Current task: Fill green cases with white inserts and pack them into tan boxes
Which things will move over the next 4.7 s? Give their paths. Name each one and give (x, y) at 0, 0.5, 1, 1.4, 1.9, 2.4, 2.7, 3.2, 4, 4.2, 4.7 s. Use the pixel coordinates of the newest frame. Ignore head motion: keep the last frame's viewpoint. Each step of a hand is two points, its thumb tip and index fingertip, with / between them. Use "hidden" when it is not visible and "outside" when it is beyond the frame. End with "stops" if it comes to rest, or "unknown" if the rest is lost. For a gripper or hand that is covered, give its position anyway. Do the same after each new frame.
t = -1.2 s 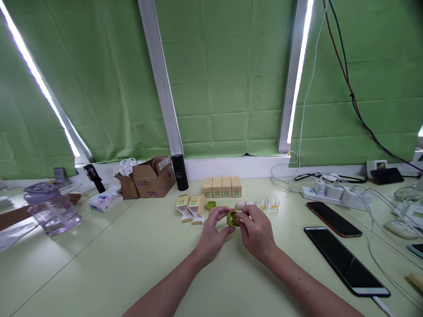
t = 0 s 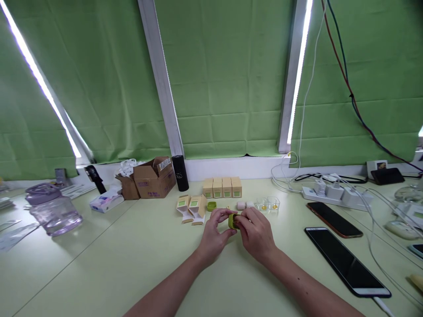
left hand: (235, 231)/(233, 214) (235, 231)/(233, 214) (233, 227)/(231, 211) (233, 226)/(230, 209) (228, 216)/(228, 217) (230, 217)/(229, 223) (230, 217)/(229, 223) (229, 217)/(229, 223) (229, 216)/(228, 222) stops
right hand: (241, 220)/(236, 223) (240, 220)/(236, 224) (242, 224)/(234, 212) stops

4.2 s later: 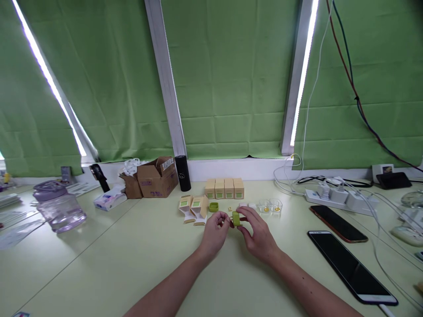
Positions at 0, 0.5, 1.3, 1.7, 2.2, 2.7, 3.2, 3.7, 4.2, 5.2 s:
left hand: (232, 217)/(230, 222) (230, 215)/(229, 220) (231, 226)/(231, 209) (232, 226)/(234, 211) (232, 224)/(235, 211) (232, 223)/(234, 210) (232, 223)/(233, 208) (230, 226)/(234, 209) (233, 230)/(243, 216) (235, 226)/(228, 210)
right hand: (242, 225)/(235, 211) (243, 224)/(236, 210) (241, 224)/(235, 211) (240, 226)/(234, 220) (241, 224)/(232, 218) (241, 224)/(234, 220) (241, 223)/(233, 219) (244, 211)/(241, 219) (242, 213)/(239, 222) (256, 210)/(251, 204)

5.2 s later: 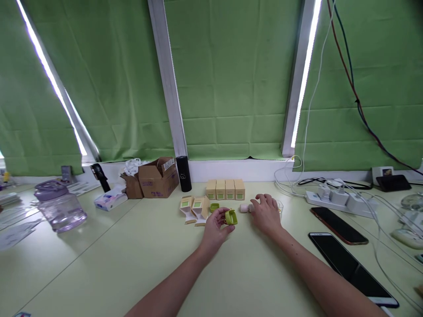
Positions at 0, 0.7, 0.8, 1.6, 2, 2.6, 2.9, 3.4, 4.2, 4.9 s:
white insert: (252, 208) (248, 202) (246, 206) (247, 215) (244, 214) (241, 217) (241, 219) (241, 219) (235, 217) (237, 221)
left hand: (236, 227)/(229, 211) (236, 226)/(227, 211) (236, 226)/(226, 210) (236, 225)/(227, 210) (235, 225)/(227, 209) (235, 228)/(233, 211) (236, 230)/(235, 213) (238, 231)/(234, 215) (230, 215)/(236, 211) (236, 218)/(237, 207)
right hand: (257, 211)/(252, 205) (249, 202)/(247, 203) (249, 205)/(246, 207) (242, 219)/(245, 211) (243, 218)/(242, 209) (240, 217)/(238, 215) (240, 218)/(237, 217) (239, 217)/(236, 219) (240, 225)/(238, 214) (242, 225)/(234, 214)

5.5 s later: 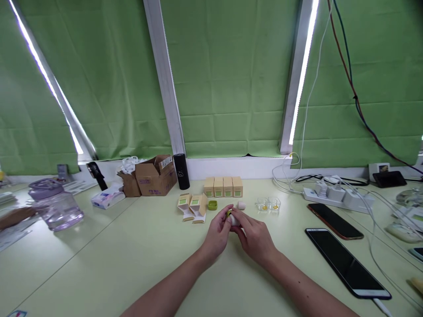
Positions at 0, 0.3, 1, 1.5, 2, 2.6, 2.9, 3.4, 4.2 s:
white insert: (232, 219) (231, 219) (231, 219) (231, 218) (234, 215) (239, 208) (240, 210) (237, 211) (232, 214)
right hand: (237, 224)/(230, 211) (238, 223)/(229, 211) (238, 224)/(229, 212) (238, 224)/(230, 212) (238, 223)/(235, 207) (240, 211)/(240, 206) (241, 209)/(236, 212) (243, 210)/(238, 218) (277, 201)/(276, 196)

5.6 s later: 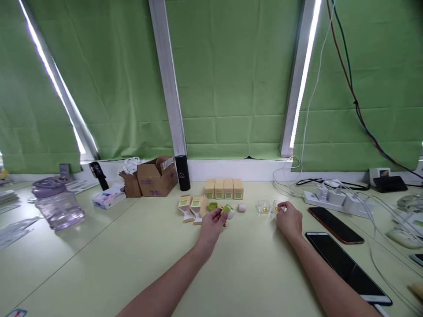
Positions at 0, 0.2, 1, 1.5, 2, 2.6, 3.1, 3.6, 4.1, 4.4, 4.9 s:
green square case lid: (227, 210) (226, 209) (225, 208) (223, 207) (224, 208) (227, 211) (230, 214) (231, 218) (234, 216) (234, 216) (236, 212)
clear plastic case base: (278, 208) (279, 201) (252, 210) (244, 211) (238, 219) (236, 219) (236, 222) (234, 226) (234, 224) (235, 224) (238, 218)
small cream ring pin: hidden hidden hidden hidden hidden (223, 208) (226, 210) (229, 212) (233, 210) stops
left hand: (230, 211)/(229, 212) (229, 211)/(228, 212) (226, 210)/(226, 213) (224, 209)/(225, 211) (226, 210)/(225, 209) (230, 214)/(228, 207) (233, 218)/(231, 209) (234, 222)/(232, 212) (236, 223)/(231, 210) (236, 223)/(232, 211) (231, 218)/(230, 208)
right hand: (280, 208)/(278, 207) (279, 201)/(279, 200) (260, 204)/(254, 202) (242, 215)/(245, 204) (236, 226)/(237, 209) (234, 224)/(237, 209) (234, 226)/(234, 213) (231, 230)/(234, 213) (233, 224)/(237, 210) (234, 223)/(237, 213) (245, 215)/(240, 207)

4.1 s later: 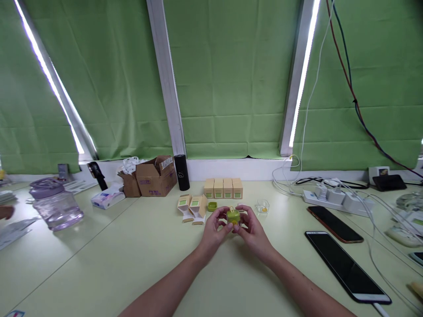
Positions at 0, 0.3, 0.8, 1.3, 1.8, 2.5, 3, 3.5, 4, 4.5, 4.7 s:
green square case lid: (233, 216) (233, 216) (235, 212) (237, 212) (233, 216) (231, 219) (232, 223) stops
clear plastic case base: (233, 224) (234, 224) (237, 218) (240, 216) (238, 221) (232, 226) (233, 231) stops
small cream ring pin: (232, 210) (233, 209) (232, 211) (231, 213) (231, 215) (231, 216) (232, 220) stops
left hand: (235, 223)/(230, 210) (235, 222)/(231, 211) (230, 217)/(230, 208) (231, 219)/(230, 210) (237, 225)/(230, 208) (232, 228)/(232, 213) (234, 232)/(234, 218) (234, 233)/(234, 219) (204, 209)/(202, 199) (203, 211)/(198, 207) (204, 211)/(197, 207)
right hand: (232, 224)/(236, 210) (233, 222)/(236, 212) (244, 215)/(239, 207) (245, 213)/(241, 207) (236, 225)/(240, 204) (246, 229)/(242, 207) (246, 230)/(241, 212) (245, 228)/(241, 213) (242, 221)/(241, 214) stops

